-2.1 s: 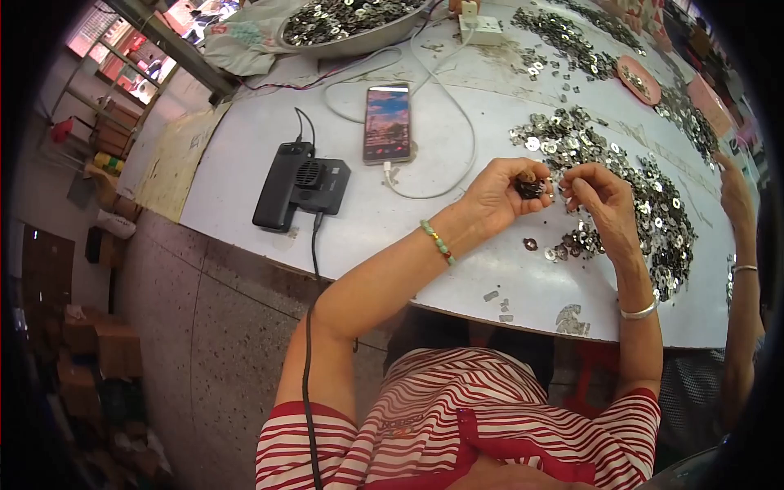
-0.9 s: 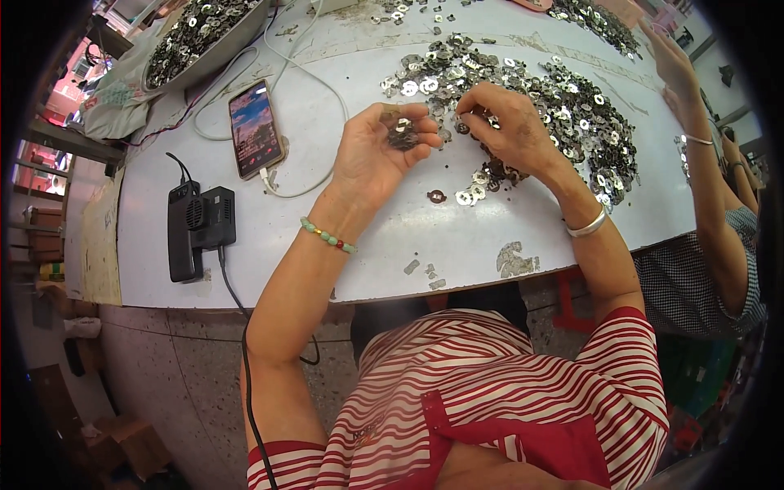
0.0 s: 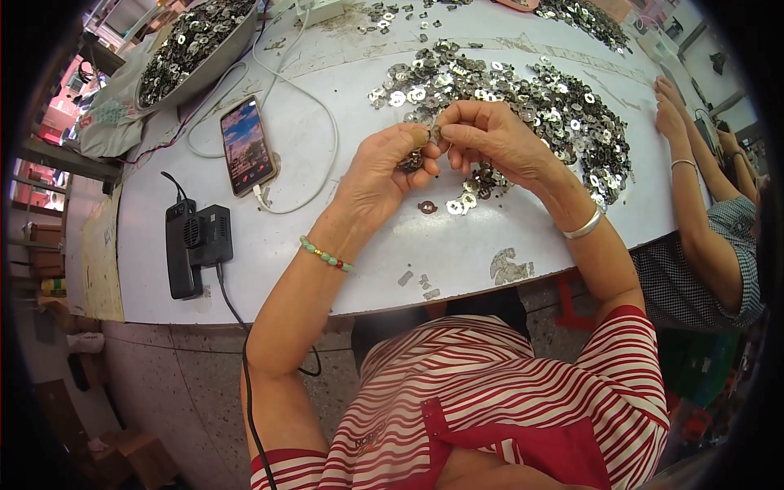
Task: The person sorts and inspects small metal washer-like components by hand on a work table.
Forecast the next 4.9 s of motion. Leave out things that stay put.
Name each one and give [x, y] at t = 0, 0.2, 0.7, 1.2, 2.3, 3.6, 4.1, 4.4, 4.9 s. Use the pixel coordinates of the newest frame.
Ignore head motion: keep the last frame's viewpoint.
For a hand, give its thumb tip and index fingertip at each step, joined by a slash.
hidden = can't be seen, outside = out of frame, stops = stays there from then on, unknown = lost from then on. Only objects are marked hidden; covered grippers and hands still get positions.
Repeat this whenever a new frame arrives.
right hand: [447, 129]/[438, 136] [442, 134]/[439, 142] [440, 136]/[440, 147] [440, 143]/[440, 151] [454, 141]/[456, 141] [447, 141]/[447, 142] [450, 141]/[450, 141] [450, 139]/[447, 136] [492, 80]/[487, 63]

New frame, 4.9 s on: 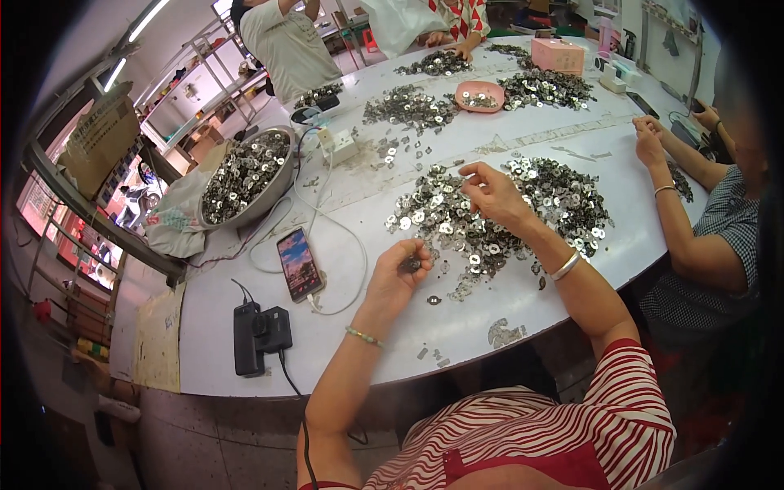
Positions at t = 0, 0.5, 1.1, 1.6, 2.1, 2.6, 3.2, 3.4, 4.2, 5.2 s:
bunch of dark metal washers: [409, 265] [410, 254] [400, 249] hidden hidden hidden hidden hidden hidden hidden
left hand: [409, 244]/[419, 244] [390, 233]/[421, 227] [395, 235]/[408, 225] [245, 180]/[248, 177] [321, 162]/[325, 159] [421, 221]/[421, 208] [429, 250]/[429, 239] stops
right hand: [466, 188]/[462, 175] [450, 218]/[446, 218] [453, 226]/[446, 224] [445, 231]/[441, 233] [464, 225]/[458, 222] [467, 223]/[463, 217] [455, 240]/[450, 230] stops

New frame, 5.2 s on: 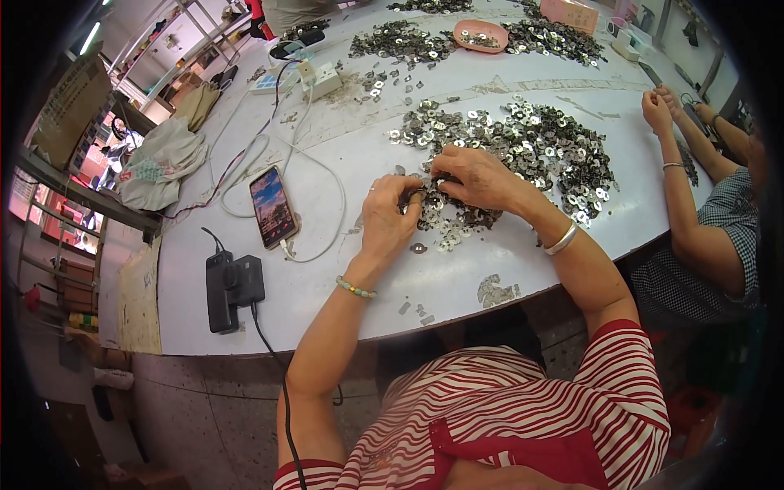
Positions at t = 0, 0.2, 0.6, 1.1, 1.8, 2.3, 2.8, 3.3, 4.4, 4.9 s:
bunch of dark metal washers: [407, 198] [407, 200] [407, 200] [402, 197] [396, 176] [410, 182] [409, 189] [410, 195] [406, 203] [410, 206]
left hand: [416, 196]/[417, 184] [416, 195]/[417, 184] [417, 196]/[417, 184] [416, 192]/[415, 182] [384, 175]/[392, 164] [398, 180]/[402, 171] [398, 185]/[407, 170] [402, 188]/[412, 174] [387, 176]/[410, 173] [396, 177]/[417, 176]
right hand: [445, 186]/[439, 173] [446, 186]/[438, 172] [451, 187]/[443, 175] [457, 177]/[454, 172] [442, 176]/[443, 172] [422, 186]/[421, 177] [420, 186]/[420, 185] [426, 190]/[426, 191] [446, 191]/[438, 182] [454, 183]/[446, 175]

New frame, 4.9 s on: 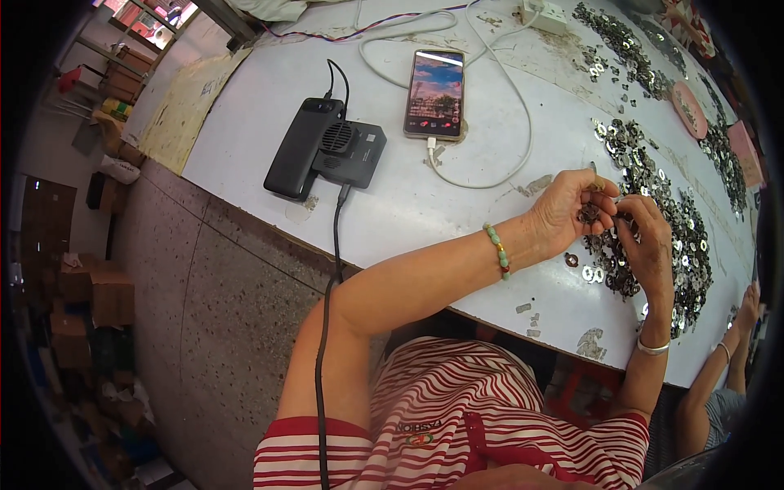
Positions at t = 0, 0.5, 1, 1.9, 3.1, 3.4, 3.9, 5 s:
bunch of dark metal washers: [588, 213] [589, 220] [597, 232] [600, 240] [595, 234] [595, 233] [585, 225] [583, 221]
small clump of metal washers: hidden [624, 211] [640, 212] [641, 215] [622, 217] [621, 214] [616, 210] [615, 209]
left hand: [600, 179]/[613, 194] [604, 186]/[616, 203] [614, 203]/[623, 217] [625, 214]/[620, 232] [615, 205]/[617, 219] [616, 202]/[618, 219] [602, 195]/[611, 212] [604, 191]/[608, 207]
right hand: [623, 222]/[625, 211] [630, 218]/[633, 213] [640, 216]/[641, 213] [640, 219]/[642, 215] [626, 226]/[626, 220] [626, 222]/[626, 217] [628, 211]/[619, 209] [625, 208]/[614, 209]

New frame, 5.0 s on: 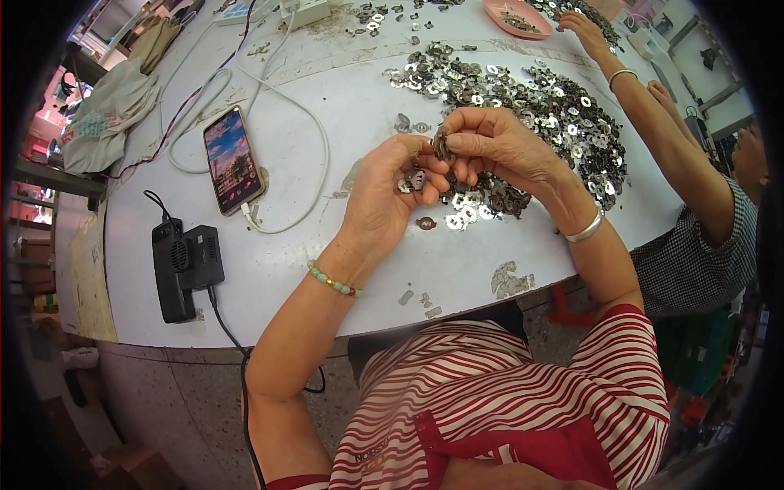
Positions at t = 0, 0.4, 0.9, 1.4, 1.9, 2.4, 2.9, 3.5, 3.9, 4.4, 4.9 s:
bunch of dark metal washers: [412, 181] [412, 180] [418, 179] [414, 178] [406, 168] [386, 160] [375, 159] [378, 159] [384, 164] [408, 173] [420, 188]
small clump of metal washers: [441, 145] [433, 151] [430, 156] hidden hidden hidden hidden hidden hidden hidden hidden
dark metal washer piece: hidden hidden hidden hidden hidden hidden hidden hidden [447, 148] [455, 133] [428, 163]
left hand: [412, 139]/[432, 148] [410, 137]/[432, 145] [416, 134]/[444, 147] [416, 137]/[437, 141] [404, 137]/[420, 135] [374, 127]/[392, 125] [358, 122]/[376, 131] [364, 123]/[382, 133] [375, 127]/[396, 137] [409, 138]/[432, 152] [414, 145]/[444, 158]
right hand: [452, 136]/[444, 144] [447, 143]/[441, 143] [448, 156]/[444, 141] [446, 160]/[437, 144] [472, 133]/[469, 123] [464, 177]/[455, 157] [435, 187]/[423, 167] [441, 185]/[434, 163] [450, 154]/[445, 144] [461, 131]/[451, 124] [445, 166]/[439, 153]

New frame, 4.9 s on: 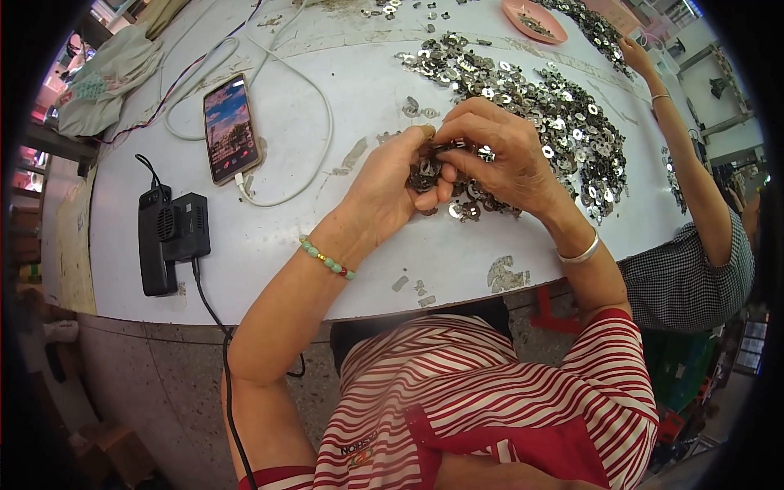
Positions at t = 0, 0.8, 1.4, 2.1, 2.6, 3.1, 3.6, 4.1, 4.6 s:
bunch of dark metal washers: [424, 173] [408, 154] [378, 139] [382, 143] [383, 144] [385, 143] [410, 156] [418, 161] [422, 166]
dark metal washer piece: hidden hidden hidden hidden hidden [459, 158] [459, 143] [460, 131] [442, 146]
left hand: [422, 129]/[451, 146] [408, 116]/[429, 132] [374, 100]/[386, 117] [378, 103]/[391, 120] [379, 104]/[391, 121] [381, 104]/[396, 122] [414, 119]/[430, 138] [426, 124]/[441, 145] [422, 129]/[446, 144]
right hand: [452, 153]/[448, 138] [473, 136]/[473, 127] [468, 184]/[463, 164] [493, 173]/[471, 145] [468, 164]/[469, 141] [469, 161]/[466, 150] [465, 149]/[460, 141] [468, 135]/[460, 126] [458, 148]/[453, 134]

